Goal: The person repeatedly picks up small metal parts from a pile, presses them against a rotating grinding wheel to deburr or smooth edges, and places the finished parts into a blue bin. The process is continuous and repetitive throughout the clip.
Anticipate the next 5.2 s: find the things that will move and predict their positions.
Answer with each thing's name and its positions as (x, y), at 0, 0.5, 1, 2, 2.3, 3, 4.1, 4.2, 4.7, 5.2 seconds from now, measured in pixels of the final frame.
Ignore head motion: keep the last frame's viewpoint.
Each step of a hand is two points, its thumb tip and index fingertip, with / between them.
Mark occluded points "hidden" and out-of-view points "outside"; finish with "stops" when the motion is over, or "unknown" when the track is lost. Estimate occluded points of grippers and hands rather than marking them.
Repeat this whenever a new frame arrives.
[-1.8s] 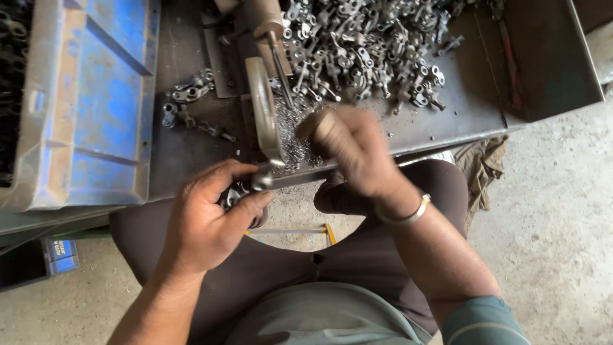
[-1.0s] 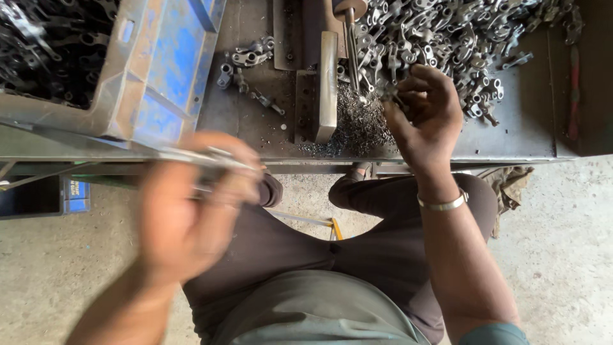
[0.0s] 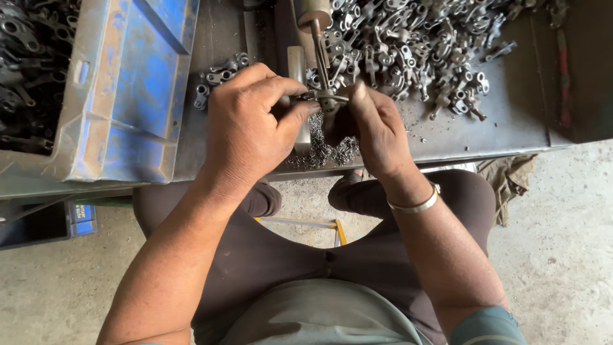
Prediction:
metal rocker arm: (326, 98) (318, 83) (316, 145) (261, 185) (283, 215) (267, 224) (260, 229) (239, 200) (241, 185) hidden
metal rocker arm: hidden hidden hidden (392, 60) (334, 186) (308, 207) (306, 200) (279, 162) hidden hidden
left hand: (315, 104)/(303, 88) (312, 88)/(299, 69) (315, 146)/(312, 129) (274, 192)/(277, 167) (317, 209)/(314, 188) (293, 190)/(293, 183) (293, 208)/(288, 189) (270, 178)/(263, 161) (221, 121)/(226, 113) (286, 132)/(280, 113)
right hand: (349, 89)/(331, 111) (343, 49)/(318, 91) (336, 108)/(319, 150) (396, 56)/(412, 26) (328, 201)/(380, 125) (309, 220)/(323, 187) (308, 209)/(317, 184) (324, 181)/(334, 158) (331, 76)/(347, 50) (383, 103)/(385, 90)

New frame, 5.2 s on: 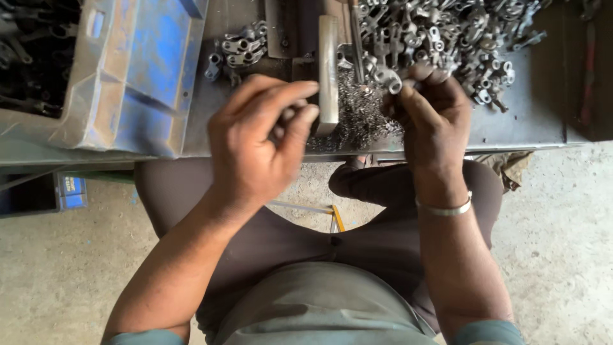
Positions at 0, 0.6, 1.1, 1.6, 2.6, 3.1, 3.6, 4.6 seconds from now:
metal rocker arm: (388, 80) (366, 108) (353, 88) (351, 64) hidden hidden hidden hidden
metal rocker arm: hidden hidden hidden hidden (480, 113) (298, 169) (282, 176) (347, 131)
left hand: (311, 109)/(308, 89) (346, 116)/(361, 89) (344, 96)/(337, 75) (337, 67)/(332, 46) (296, 147)/(294, 129) (265, 171)/(267, 155) (247, 180)/(251, 160) (338, 140)/(333, 112)
right hand: (407, 87)/(410, 73) (387, 113)/(396, 96) (367, 92)/(388, 74) (363, 73)/(383, 54) (475, 126)/(493, 114) (378, 186)/(378, 172) (346, 207)/(344, 181) (373, 109)/(350, 141)

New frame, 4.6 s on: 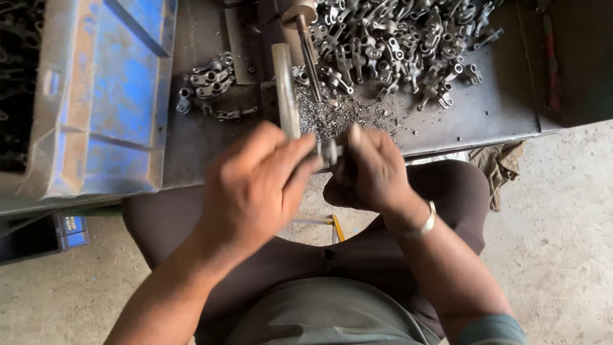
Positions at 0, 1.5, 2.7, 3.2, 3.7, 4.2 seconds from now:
metal rocker arm: (330, 151) (324, 130) hidden hidden hidden hidden
metal rocker arm: hidden (347, 84) hidden (322, 194) (341, 165) (360, 136)
left hand: (321, 163)/(313, 137) (306, 131)/(296, 121) (261, 163)/(262, 147) (327, 212)/(318, 191) (334, 137)/(335, 97) (325, 161)/(321, 155)
right hand: (353, 127)/(336, 159) (348, 92)/(334, 114) (316, 204)/(327, 170) (348, 189)/(343, 188) (304, 111)/(305, 104) (378, 99)/(358, 98)

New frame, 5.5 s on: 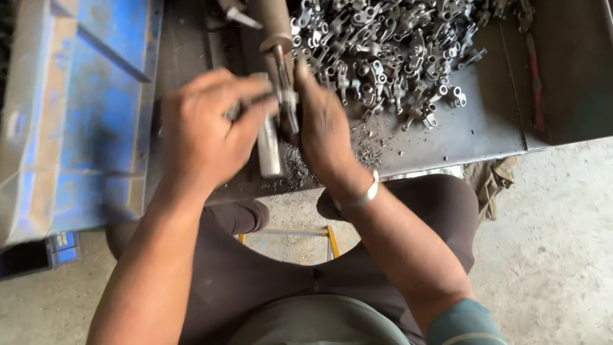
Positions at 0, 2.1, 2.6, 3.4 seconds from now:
metal rocker arm: hidden hidden (295, 139) (295, 123)
left hand: (275, 108)/(267, 92) (295, 185)/(302, 165) (288, 149)/(278, 127) (283, 133)/(267, 110)
right hand: (312, 76)/(288, 120) (293, 124)/(297, 112) (317, 120)/(321, 122) (321, 88)/(318, 131)

